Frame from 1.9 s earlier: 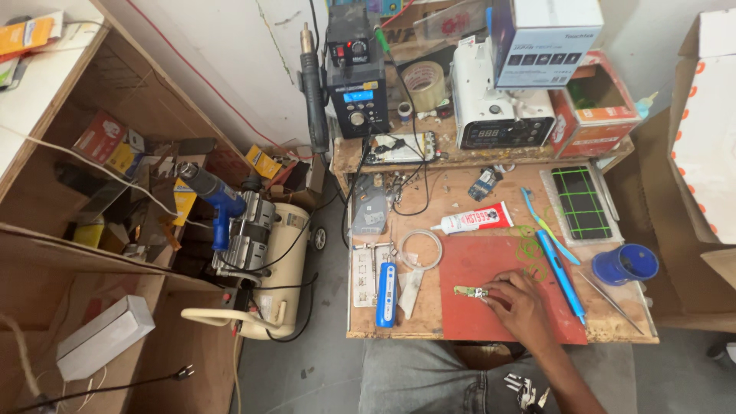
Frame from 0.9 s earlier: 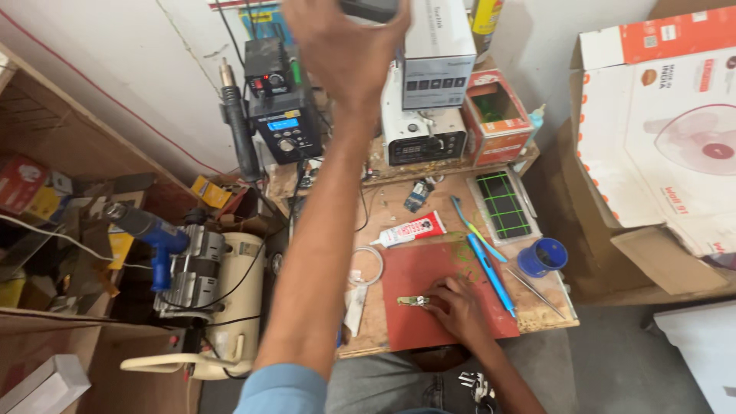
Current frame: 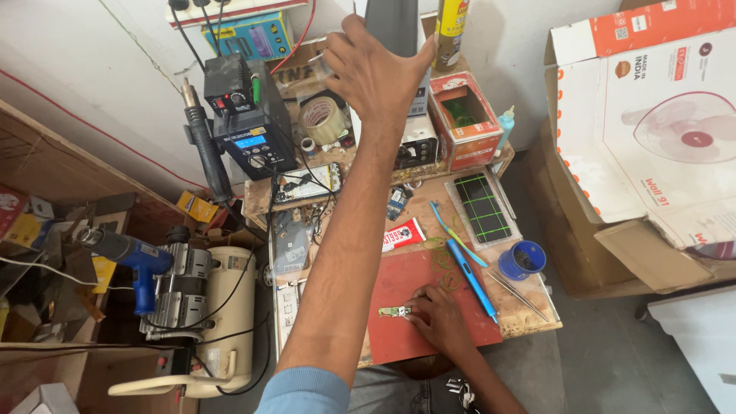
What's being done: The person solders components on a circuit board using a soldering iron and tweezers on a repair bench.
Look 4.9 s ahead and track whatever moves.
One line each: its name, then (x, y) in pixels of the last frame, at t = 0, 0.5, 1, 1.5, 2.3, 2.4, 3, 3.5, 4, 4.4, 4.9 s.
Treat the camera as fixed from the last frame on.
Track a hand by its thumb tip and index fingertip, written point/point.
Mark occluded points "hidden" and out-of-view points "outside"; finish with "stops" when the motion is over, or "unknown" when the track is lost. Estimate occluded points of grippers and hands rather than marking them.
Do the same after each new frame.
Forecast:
small green circuit board: (394, 312) (397, 313) (397, 316) (400, 316) (398, 314) (396, 313) (403, 305) (421, 298) (435, 300) (443, 308) (428, 317)
black smartphone: (391, 25) (387, 57) (387, 57) (387, 57) (387, 57) hidden hidden hidden hidden hidden hidden
short blue electric tool with white label: (313, 332) (313, 332) (313, 332) (320, 324) (354, 229) (349, 230) (340, 232) stops
metal circuit board holder: (287, 313) (287, 313) (287, 313) (287, 313) (287, 313) (287, 313) (301, 310) (288, 310) (396, 309) (400, 321) (395, 301)
left hand: (429, 44)/(354, 29) (307, 239)/(214, 180) (293, 396)/(240, 356) (332, 330)/(309, 313) (355, 240)/(351, 219) (338, 243)/(330, 227) (303, 308)/(289, 316) (285, 310)/(275, 322) (401, 306)/(390, 316) (390, 320)/(399, 310) (391, 306)/(386, 301)
right hand: (410, 318)/(410, 306) (410, 320)/(412, 307) (411, 319)/(411, 307) (413, 320)/(412, 308) (411, 321)/(413, 310) (411, 320)/(414, 309) (416, 312)/(417, 302) (442, 304)/(437, 298) (454, 307)/(451, 300) (462, 313)/(459, 305) (448, 323)/(444, 315)

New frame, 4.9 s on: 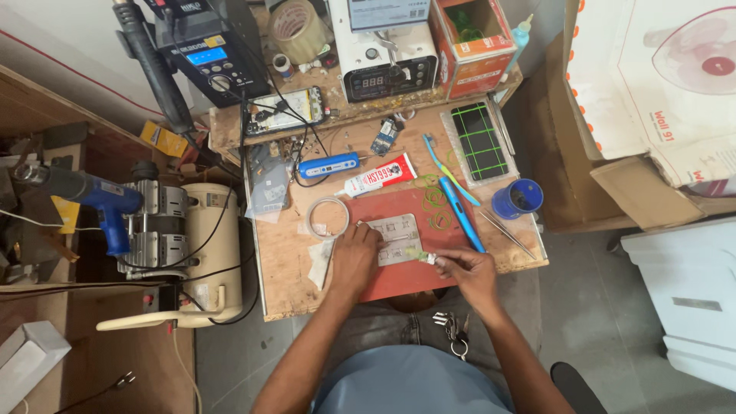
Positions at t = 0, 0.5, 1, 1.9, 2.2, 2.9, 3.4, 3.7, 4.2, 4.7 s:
small green circuit board: (421, 255) (386, 256) (376, 262) (369, 266) (372, 262) (370, 259) stops
left hand: (384, 245)/(378, 240) (362, 279)/(356, 248) (361, 278)/(352, 232) (359, 279)/(354, 236) (361, 282)/(352, 248) (361, 278)/(357, 255) (359, 277)/(351, 247) (360, 279)/(349, 259) stops
right hand: (442, 261)/(438, 253) (403, 262)/(399, 249) (389, 265)/(388, 258) (383, 272)/(374, 259) (387, 269)/(384, 251) (380, 263)/(377, 251) (383, 262)/(384, 253) (382, 257)/(384, 251) (386, 259)/(382, 249) (381, 272)/(369, 260)

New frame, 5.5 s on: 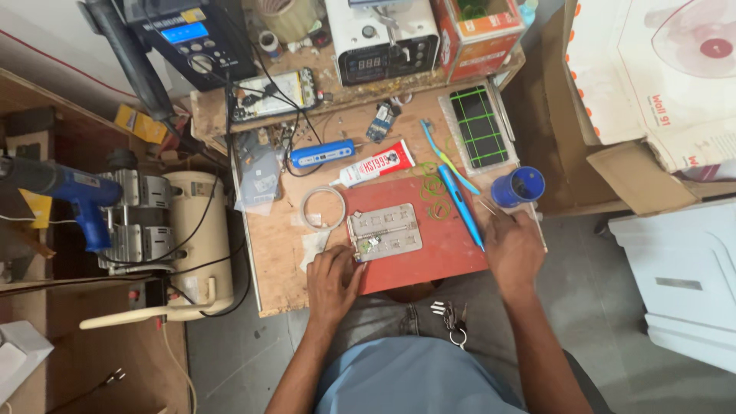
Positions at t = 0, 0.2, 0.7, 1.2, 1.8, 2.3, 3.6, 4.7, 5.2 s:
metal tweezers: (497, 216) (502, 221) (514, 214) (484, 230) (447, 249) (474, 254) (422, 263) (442, 262) (408, 270)
blue plastic cup: (519, 186) (519, 186) (519, 186) (488, 193) (333, 294) (348, 282) (361, 284) (303, 262) (305, 260)
left hand: (362, 266)/(350, 248) (361, 267)/(352, 249) (356, 267)/(353, 250) (380, 276)/(363, 248) (368, 288)/(328, 258) (365, 281)/(339, 249) (368, 282)/(347, 251) (330, 262)/(291, 240) (332, 261)/(300, 244)
right hand: (490, 224)/(494, 211) (496, 224)/(500, 216) (510, 223)/(505, 210) (469, 211)/(531, 163) (443, 241)/(429, 230) (460, 256)/(450, 246) (402, 266)/(403, 259) (431, 263)/(432, 257) (405, 274)/(406, 262)

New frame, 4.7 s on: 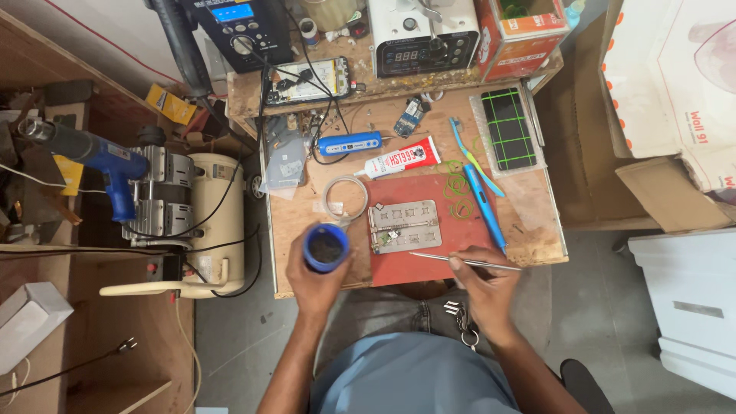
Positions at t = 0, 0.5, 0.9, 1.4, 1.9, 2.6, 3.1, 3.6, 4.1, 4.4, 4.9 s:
metal tweezers: (466, 261) (427, 266) (418, 270) (416, 269) (415, 269) (415, 270) (416, 270) (419, 264) stops
blue plastic cup: (325, 247) (326, 246) (328, 253) (356, 268) (362, 267) stops
left hand: (352, 249)/(317, 224) (352, 250)/(323, 230) (355, 259)/(331, 239) (378, 281)/(365, 248) stops
right hand: (454, 260)/(455, 255) (424, 270)/(426, 258) (417, 271)/(417, 267) (418, 271)/(417, 265) (417, 272)/(415, 265) (417, 272)/(416, 267) (420, 273)/(419, 268) (421, 267)/(422, 261) stops

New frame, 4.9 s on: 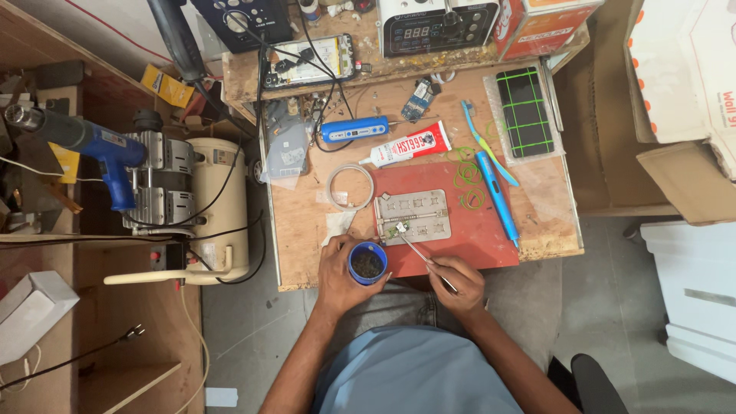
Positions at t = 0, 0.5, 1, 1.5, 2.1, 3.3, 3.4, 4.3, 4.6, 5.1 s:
metal tweezers: (428, 263) (442, 257) (427, 291) (409, 289) (447, 261) (440, 238) (440, 234) (439, 231) (438, 228) (429, 221)
blue plastic cup: (367, 262) (366, 265) (370, 273) (379, 275) (349, 257) (309, 246) stops
left hand: (385, 276)/(372, 243) (385, 277)/(371, 240) (380, 273)/(366, 245) (385, 275)/(374, 247) (363, 263)/(342, 234) (396, 282)/(387, 249) (398, 280)/(385, 248) (402, 276)/(387, 243) stops
right hand: (430, 265)/(431, 260) (444, 262)/(446, 256) (424, 294)/(424, 285) (400, 287)/(398, 277) (456, 263)/(453, 258) (441, 241)/(440, 236) (441, 233)/(440, 231) (436, 231)/(437, 229) (435, 228)/(436, 226) (427, 219)/(429, 218)

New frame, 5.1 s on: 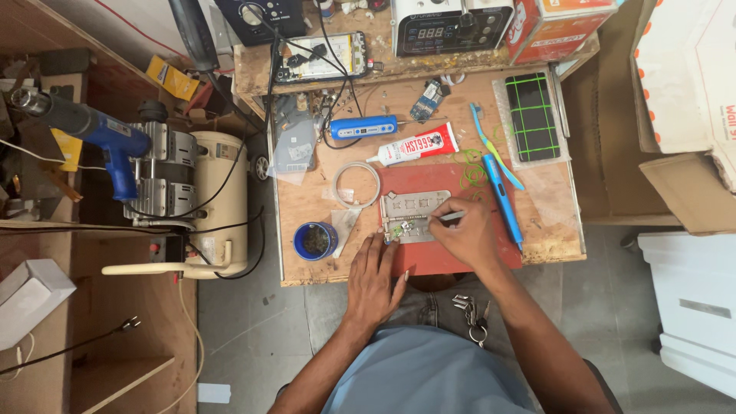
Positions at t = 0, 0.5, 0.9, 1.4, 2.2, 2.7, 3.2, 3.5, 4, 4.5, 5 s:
metal tweezers: (436, 220) (440, 257) (434, 260) (428, 263) (426, 263) (422, 262) (422, 263) (426, 262) (426, 261) (469, 257) (508, 277)
right hand: (434, 218)/(436, 217) (443, 260)/(447, 255) (436, 264)/(439, 260) (430, 269)/(434, 266) (428, 269)/(433, 268) (422, 271)/(428, 270) (422, 271)/(428, 275) (427, 271)/(433, 273) (426, 269)/(433, 275) (470, 268)/(476, 265) (507, 290)/(514, 291)

